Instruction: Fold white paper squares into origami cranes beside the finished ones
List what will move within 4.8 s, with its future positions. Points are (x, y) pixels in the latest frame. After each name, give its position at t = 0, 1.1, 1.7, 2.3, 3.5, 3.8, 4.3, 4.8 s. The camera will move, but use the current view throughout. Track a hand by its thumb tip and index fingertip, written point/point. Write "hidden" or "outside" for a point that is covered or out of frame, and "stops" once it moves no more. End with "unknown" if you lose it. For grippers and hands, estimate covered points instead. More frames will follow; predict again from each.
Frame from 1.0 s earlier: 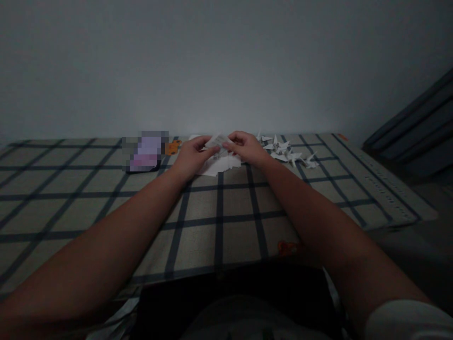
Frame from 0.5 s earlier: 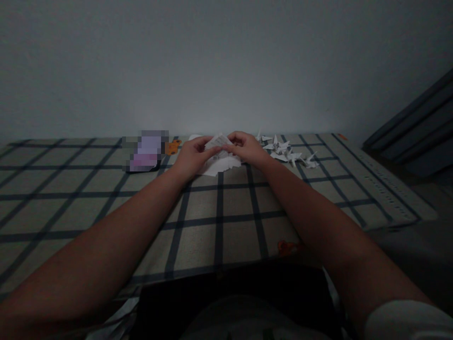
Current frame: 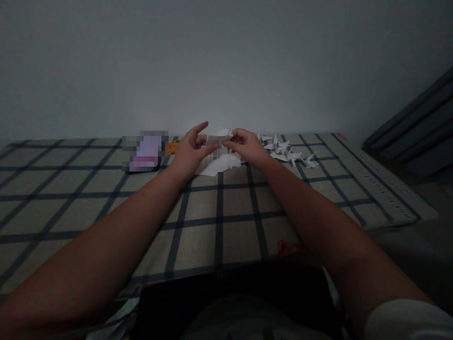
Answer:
white printed origami paper: (218, 143) (218, 145) (221, 145) (223, 146) (223, 146) (224, 148) (224, 147) (227, 150)
left hand: (221, 147)/(212, 127) (219, 148)/(217, 144) (219, 141)/(219, 145) (219, 143)/(219, 145) (220, 145)/(217, 145) (223, 152)/(220, 148) (223, 150)/(221, 142) (221, 149)/(217, 148)

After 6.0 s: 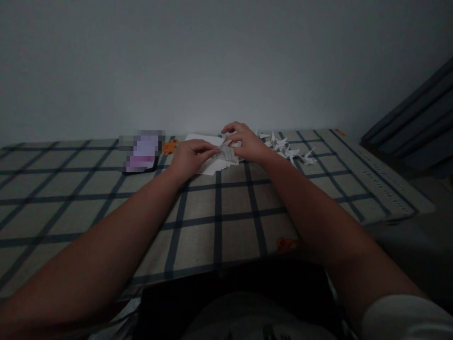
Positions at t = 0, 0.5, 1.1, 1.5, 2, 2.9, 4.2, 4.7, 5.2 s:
white printed origami paper: (226, 152) (226, 151) (225, 151) (215, 141) (216, 146) stops
left hand: (219, 151)/(218, 151) (219, 150)/(217, 150) (219, 150)/(218, 149) (208, 139)/(205, 139) unknown
right hand: (225, 151)/(223, 149) (224, 154)/(223, 152) (224, 157)/(222, 154) (223, 142)/(225, 132) (221, 144)/(222, 145) (217, 147)/(218, 147) (218, 148)/(221, 148) stops

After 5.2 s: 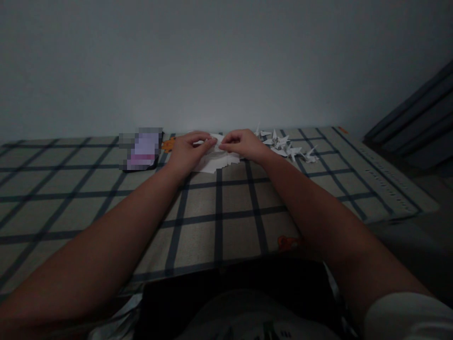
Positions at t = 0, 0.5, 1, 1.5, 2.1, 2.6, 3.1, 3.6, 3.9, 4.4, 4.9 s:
left hand: (216, 142)/(215, 141) (215, 141)/(214, 142) (218, 151)/(215, 153) (218, 156)/(213, 156) (217, 156)/(215, 153) (218, 149)/(214, 135) (216, 149)/(211, 128) (214, 139)/(210, 143) (216, 143)/(213, 146) (213, 137)/(212, 142) (216, 140)/(215, 150)
right hand: (218, 148)/(222, 148) (218, 148)/(221, 148) (218, 150)/(222, 150) (218, 150)/(221, 150) (216, 151)/(219, 153) (221, 143)/(223, 142) (219, 140)/(221, 139) (217, 147)/(223, 150) (220, 139)/(223, 141) (222, 137)/(224, 141) (223, 130)/(228, 140)

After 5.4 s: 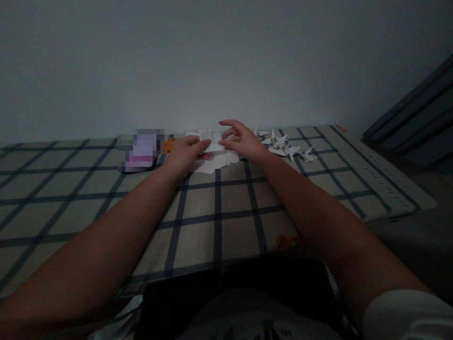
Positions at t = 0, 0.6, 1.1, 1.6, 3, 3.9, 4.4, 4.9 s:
left hand: (212, 143)/(210, 146) (205, 131)/(214, 140) (211, 143)/(209, 147) (212, 140)/(212, 142) (212, 138)/(211, 140) (214, 141)/(211, 144) (214, 141)/(212, 145) unknown
right hand: (219, 145)/(217, 127) (217, 146)/(215, 136) (222, 136)/(221, 145) (222, 142)/(216, 143) (219, 136)/(216, 136) (218, 143)/(218, 141) (213, 143)/(220, 144) (216, 146)/(223, 146)

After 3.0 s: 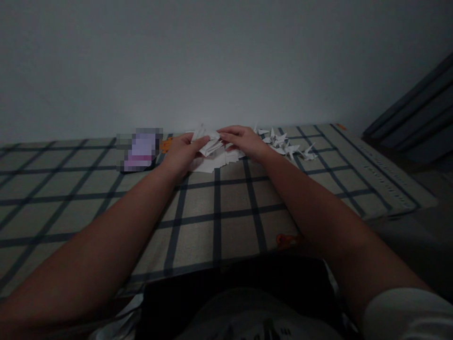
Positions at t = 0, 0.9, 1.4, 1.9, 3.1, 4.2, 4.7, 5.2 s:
white printed origami paper: (208, 141) (211, 145) (212, 147) (215, 148) (215, 151) (214, 148) (215, 151) (215, 152)
right hand: (219, 135)/(215, 135) (217, 142)/(217, 140) (212, 142)/(219, 143) (215, 145)/(222, 145) (216, 144)/(217, 145) (217, 140)/(218, 143) (215, 147)/(219, 146) (213, 146)/(221, 147)

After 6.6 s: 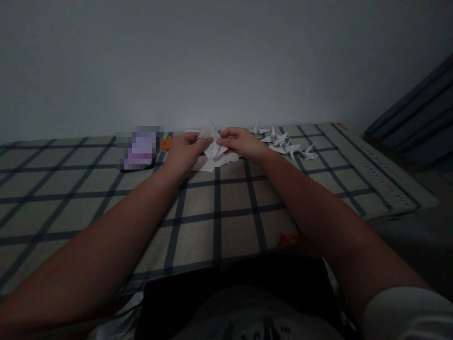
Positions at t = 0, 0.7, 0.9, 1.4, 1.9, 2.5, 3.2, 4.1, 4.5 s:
white printed origami paper: (214, 144) (214, 147) (216, 148) (217, 138) (217, 139) (218, 142) (215, 139) (215, 143) (218, 153)
left hand: (214, 140)/(212, 141) (211, 140)/(206, 148) (213, 142)/(209, 146) (204, 127)/(211, 131) (211, 131)/(211, 136) (210, 131)/(213, 140) (209, 131)/(211, 140) (212, 134)/(212, 140) (216, 140)/(215, 142)
right hand: (216, 142)/(218, 140) (217, 143)/(218, 141) (216, 144)/(219, 143) (220, 135)/(221, 134) (217, 137)/(221, 136) (217, 138)/(229, 142) (216, 128)/(217, 134) (216, 135)/(217, 139) (216, 136)/(218, 139)

